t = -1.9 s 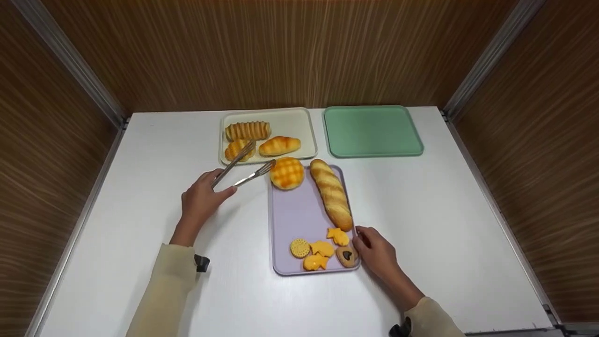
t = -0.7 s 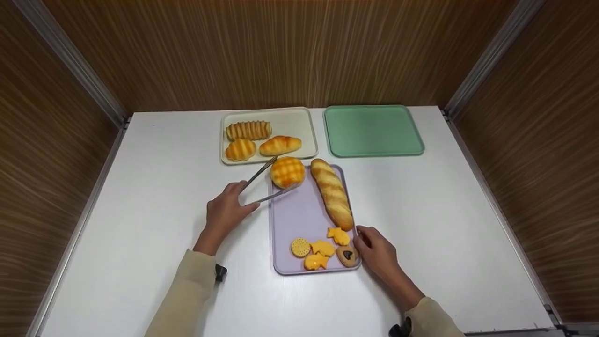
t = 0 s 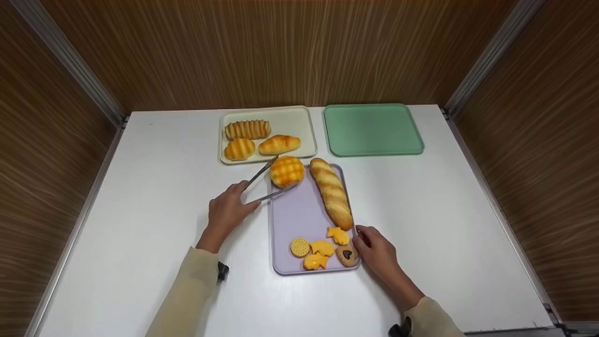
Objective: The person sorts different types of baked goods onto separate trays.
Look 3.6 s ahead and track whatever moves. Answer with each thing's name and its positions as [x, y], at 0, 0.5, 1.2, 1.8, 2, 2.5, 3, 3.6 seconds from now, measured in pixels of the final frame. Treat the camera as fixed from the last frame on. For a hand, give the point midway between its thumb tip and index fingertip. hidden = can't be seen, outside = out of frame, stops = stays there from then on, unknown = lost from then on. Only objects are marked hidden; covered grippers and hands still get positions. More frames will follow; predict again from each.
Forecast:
metal tongs: [268, 183] [265, 180] [266, 167] [264, 149] [263, 141] [272, 130] [281, 131] [280, 131]
round crosshatched bun: [286, 171] [286, 168] [285, 151] [283, 133] [281, 125] [287, 118] stops
left hand: [259, 190] [259, 188] [260, 174] [260, 158] [261, 150] [269, 140] [278, 141] [278, 139]

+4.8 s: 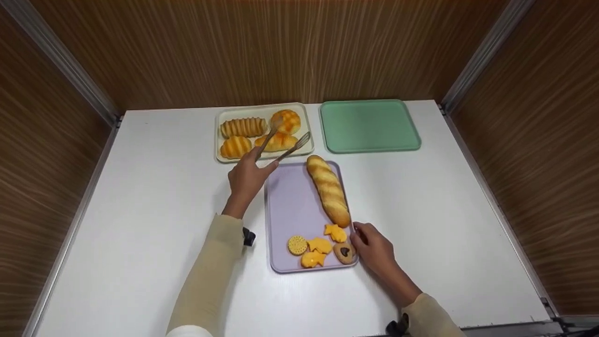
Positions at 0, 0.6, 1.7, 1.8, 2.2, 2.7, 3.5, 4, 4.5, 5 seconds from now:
metal tongs: [277, 146] [283, 158] [284, 165] [282, 169] [281, 182] [285, 173] [286, 169] [278, 176] [267, 185] [271, 180]
left hand: [275, 153] [280, 162] [279, 168] [277, 171] [277, 183] [277, 173] [283, 166] [272, 174] [260, 184] [263, 177]

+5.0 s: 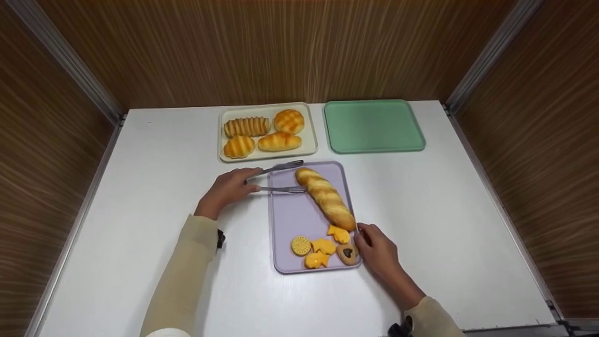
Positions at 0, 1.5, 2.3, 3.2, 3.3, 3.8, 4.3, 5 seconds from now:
metal tongs: [275, 180] [286, 174] [263, 192] [268, 197] [267, 197] [263, 199] [266, 195] [266, 193]
long baguette: [326, 198] [330, 197] [318, 205] [317, 205] [315, 202] stops
left hand: [267, 177] [278, 170] [254, 190] [258, 195] [256, 196] [254, 201] [258, 195] [255, 193]

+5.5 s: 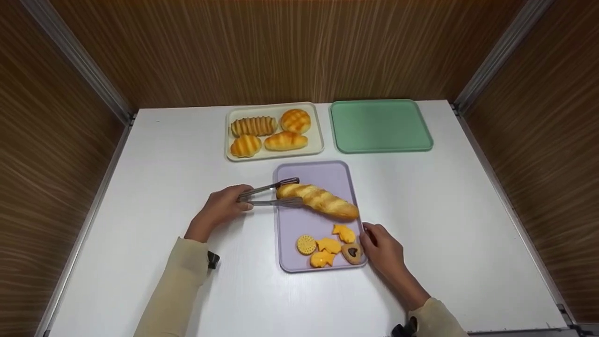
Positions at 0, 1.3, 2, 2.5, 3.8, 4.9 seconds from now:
metal tongs: [270, 195] [266, 196] [266, 194] [265, 197] [274, 200] [262, 166]
long baguette: [318, 200] [316, 196] [315, 190] [314, 193] [314, 196] [297, 157]
left hand: [258, 196] [254, 202] [253, 201] [252, 204] [267, 203] [253, 178]

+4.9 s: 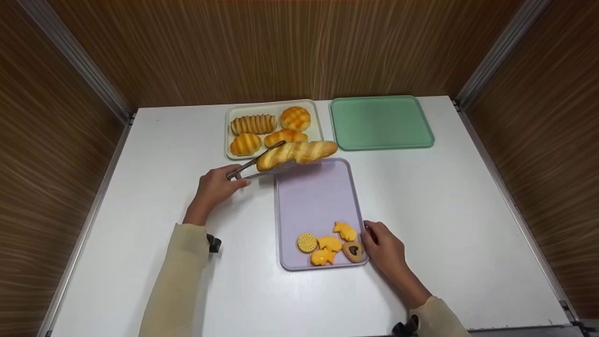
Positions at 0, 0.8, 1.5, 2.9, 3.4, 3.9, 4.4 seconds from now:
metal tongs: [261, 164] [248, 131] [255, 130] [250, 140] [262, 177] [274, 225] [269, 245]
long baguette: [297, 154] [272, 113] [273, 114] stops
left hand: [252, 176] [242, 141] [252, 143] [249, 156] [255, 188] [264, 231] [262, 249]

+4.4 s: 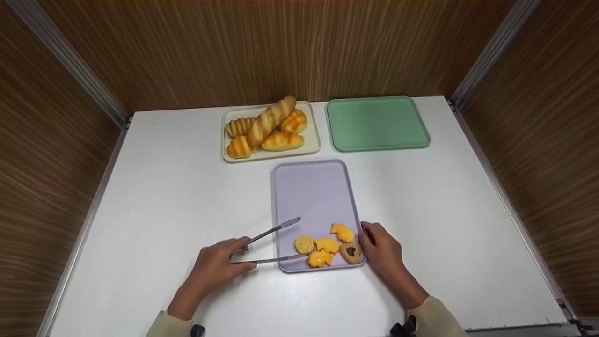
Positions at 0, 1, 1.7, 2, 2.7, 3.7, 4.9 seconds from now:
metal tongs: [266, 247] [271, 250] [271, 239] [270, 220] [298, 179] [330, 144] [304, 201]
round yellow cracker: [304, 244] [305, 245] [303, 231] [301, 211] [323, 171] [348, 139] [348, 142]
left hand: [259, 252] [263, 252] [260, 242] [260, 225] [287, 186] [323, 155] [293, 207]

